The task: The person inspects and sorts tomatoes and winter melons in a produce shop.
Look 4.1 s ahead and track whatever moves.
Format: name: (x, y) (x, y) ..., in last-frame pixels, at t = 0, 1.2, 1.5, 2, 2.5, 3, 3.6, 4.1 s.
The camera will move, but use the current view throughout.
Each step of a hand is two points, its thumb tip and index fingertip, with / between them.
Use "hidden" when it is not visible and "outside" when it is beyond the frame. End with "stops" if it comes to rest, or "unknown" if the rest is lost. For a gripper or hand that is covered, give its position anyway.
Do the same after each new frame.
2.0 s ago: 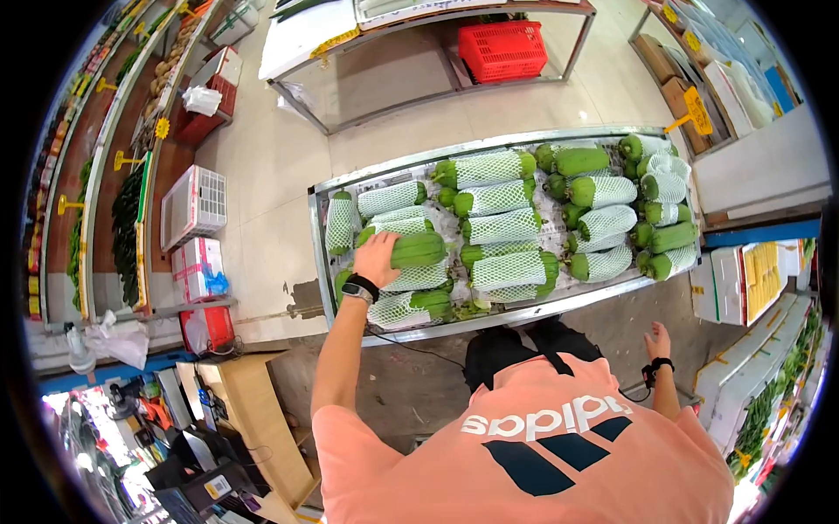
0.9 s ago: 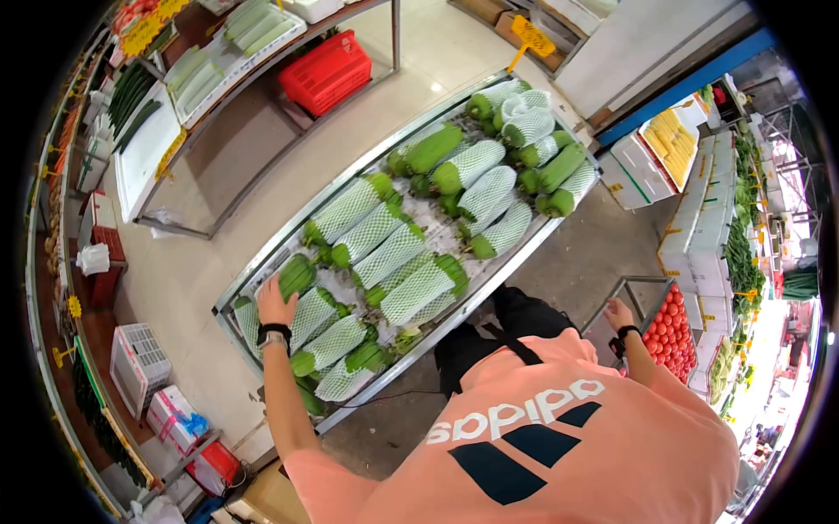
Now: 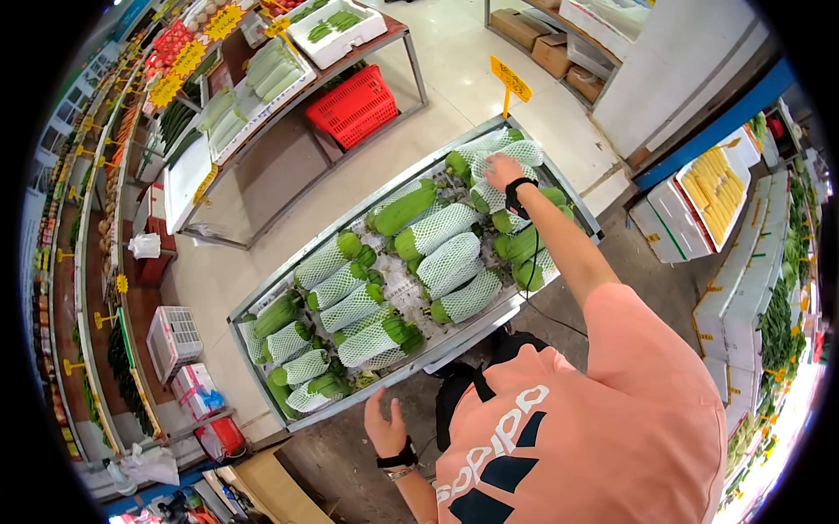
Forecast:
winter melon in white foam net: (498, 193) (503, 190) (505, 189) (514, 195) (505, 209) (461, 297) (475, 279) (475, 279)
loose white foam net: (486, 166) (486, 166) (486, 166) (486, 166) (486, 166) (486, 166) (495, 177) (454, 315)
left hand: (394, 401)/(383, 389) (464, 365)/(454, 353) (462, 369)/(453, 358) (465, 372)/(455, 362) (462, 375)/(452, 366) (468, 372)/(457, 362) (466, 371)/(456, 363) (466, 349)/(430, 335)
right hand: (482, 172)/(487, 165) (518, 204)/(488, 173) (524, 199)/(496, 172) (519, 206)/(512, 176) (527, 211)/(508, 182) (480, 297)/(456, 278) (495, 181)/(492, 164) (468, 315)/(449, 302)

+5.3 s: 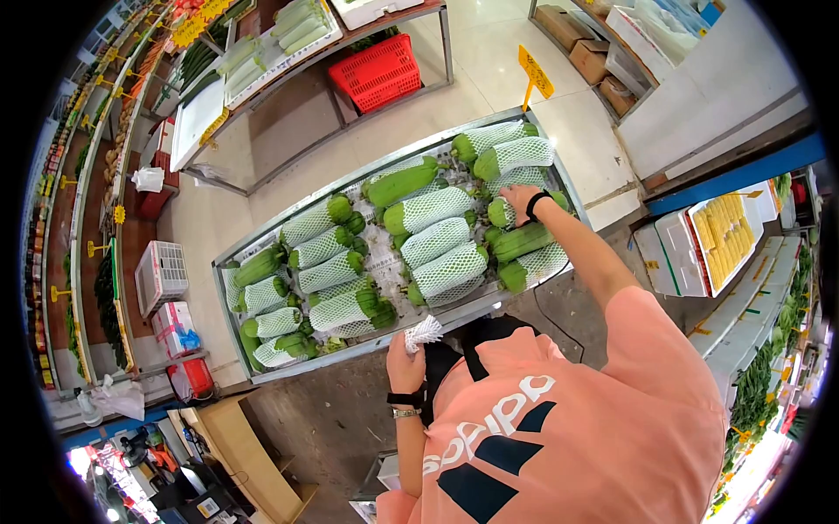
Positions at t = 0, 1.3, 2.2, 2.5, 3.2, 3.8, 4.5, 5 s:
loose white foam net: (422, 333) (429, 333) (438, 335) (420, 328) (431, 321) (408, 348) (382, 359) (384, 365)
winter melon with bunched foam sleeve: (519, 208) (526, 187) (520, 184) (508, 181) (456, 273) (422, 294) (390, 316) (399, 315)
left hand: (421, 343)/(413, 334) (434, 343)/(421, 332) (441, 344)/(427, 334) (426, 337)/(420, 325) (456, 306)/(411, 278) (447, 333)/(414, 312) (424, 353)/(408, 323) (427, 357)/(402, 327)
right hand: (520, 227)/(505, 194) (537, 202)/(522, 169) (514, 193)/(500, 171) (518, 195)/(508, 161) (468, 310)/(452, 235) (446, 320)/(429, 254) (443, 338)/(441, 337) (441, 321)/(438, 303)

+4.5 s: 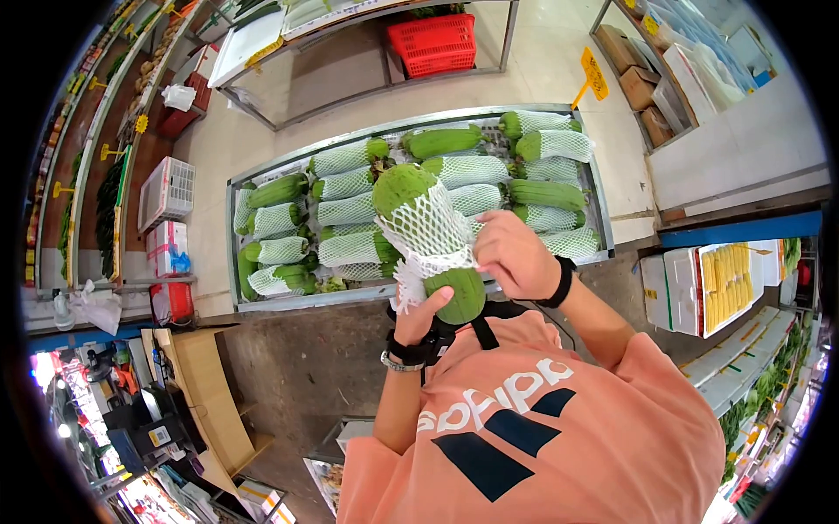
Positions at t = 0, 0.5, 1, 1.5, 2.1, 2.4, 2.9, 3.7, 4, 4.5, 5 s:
loose white foam net: (408, 284) (410, 289) (410, 288) (425, 282) (422, 291) (425, 306) (425, 288) (454, 314) (456, 296) (402, 292) (384, 301)
winter melon with bunched foam sleeve: (429, 240) (433, 245) (433, 243) (458, 240) (469, 251) (491, 240) (499, 248) (502, 219) (492, 224) (471, 245) (467, 263)
left hand: (448, 291)/(436, 259) (451, 294)/(431, 260) (451, 294)/(425, 257) (461, 294)/(441, 264) (432, 277)/(432, 255) (436, 295)/(434, 275) (448, 293)/(451, 263) (481, 290)/(465, 279) (482, 279)/(466, 270) (438, 288)/(432, 273) (409, 300)/(409, 298)
right hand: (481, 269)/(484, 264) (483, 252)/(483, 234) (466, 297)/(445, 239) (454, 271)/(446, 222) (473, 259)/(454, 223) (511, 231)/(472, 209) (542, 223)/(479, 208) (514, 225)/(499, 181) (494, 237)/(497, 191) (474, 257)/(487, 212) (464, 274)/(482, 242)

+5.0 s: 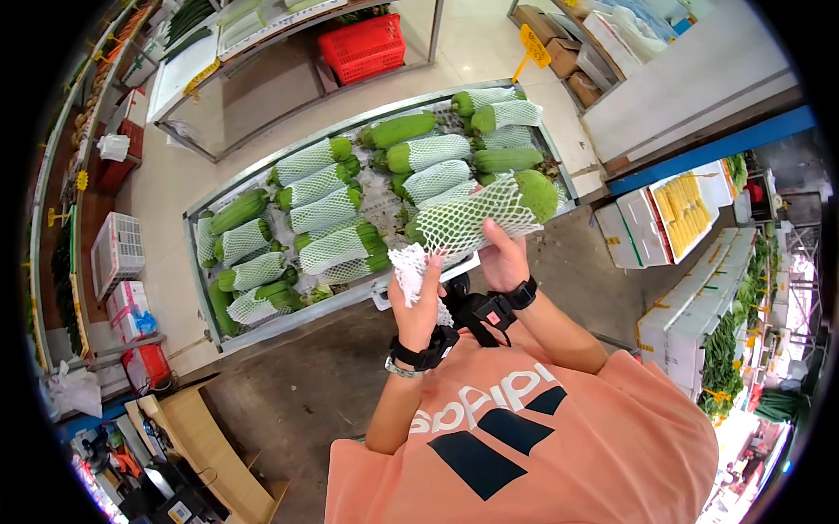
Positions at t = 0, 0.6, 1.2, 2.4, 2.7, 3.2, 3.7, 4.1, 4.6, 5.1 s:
loose white foam net: (410, 271) (458, 273) (519, 222) (531, 223) (525, 219) (528, 225) (521, 214) (529, 208) (507, 212) (505, 210)
winter melon with bunched foam sleeve: (481, 215) (488, 192) (545, 158) (554, 156) (557, 152) (554, 157) (549, 157) (547, 157) (547, 160) (544, 164)
left hand: (437, 262)/(434, 262) (467, 267)/(464, 259) (523, 196)/(532, 195) (527, 199)/(527, 197) (527, 203)/(529, 199) (520, 201)/(519, 196) (531, 200)/(532, 200) (540, 192)/(536, 191) (518, 196)/(515, 194) (510, 191)/(505, 189)
right hand: (484, 224)/(488, 194) (514, 184)/(492, 168) (562, 148)/(537, 153) (564, 153)/(541, 146) (571, 144)/(551, 142) (570, 147)/(544, 143) (567, 144)/(543, 145) stops

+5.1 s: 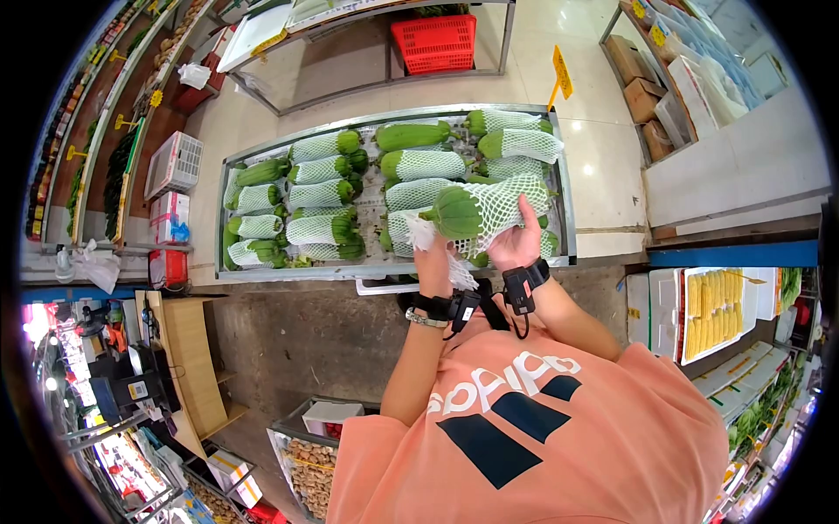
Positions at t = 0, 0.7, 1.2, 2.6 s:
loose white foam net: (433, 245) (386, 265) (413, 278) (422, 272)
winter melon with bunched foam sleeve: (488, 208) (557, 126) (516, 165) (519, 170)
winter melon in white foam net: (536, 237) (536, 237) (536, 237) (519, 210)
left hand: (444, 228)/(443, 224) (402, 254)/(403, 249) (429, 274)/(429, 269) (439, 270)/(438, 265)
right hand: (521, 195)/(493, 188) (550, 148)/(568, 120) (510, 181)/(507, 150) (514, 238)/(510, 206)

